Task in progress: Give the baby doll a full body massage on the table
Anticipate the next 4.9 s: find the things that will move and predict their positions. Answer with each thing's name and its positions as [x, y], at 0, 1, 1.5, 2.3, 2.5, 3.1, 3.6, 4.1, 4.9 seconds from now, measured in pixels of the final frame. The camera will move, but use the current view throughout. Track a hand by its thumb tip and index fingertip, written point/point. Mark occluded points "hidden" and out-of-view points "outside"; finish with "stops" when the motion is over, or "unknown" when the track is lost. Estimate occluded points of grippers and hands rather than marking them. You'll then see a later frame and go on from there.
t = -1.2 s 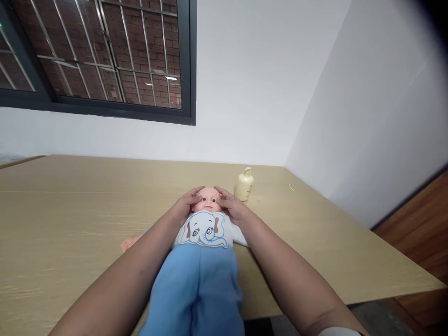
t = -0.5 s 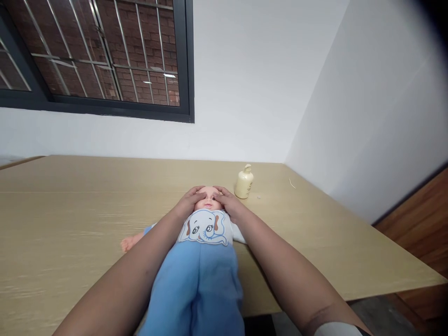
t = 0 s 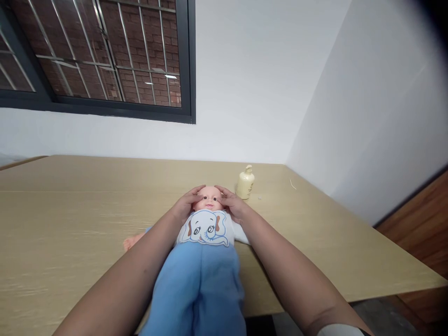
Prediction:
left hand: [206, 197]/[207, 187] [208, 195]/[209, 189] [208, 196]/[207, 188] [208, 195]/[208, 190] [205, 197]/[206, 188] [210, 195]/[209, 190] [210, 196]/[208, 190] [209, 197]/[208, 190] [208, 211]/[209, 188]
right hand: [216, 199]/[216, 187] [215, 197]/[215, 188] [214, 200]/[215, 187] [215, 198]/[215, 189] [216, 200]/[216, 187] [212, 196]/[213, 189] [213, 197]/[213, 190] [213, 198]/[214, 189] [209, 210]/[217, 187]

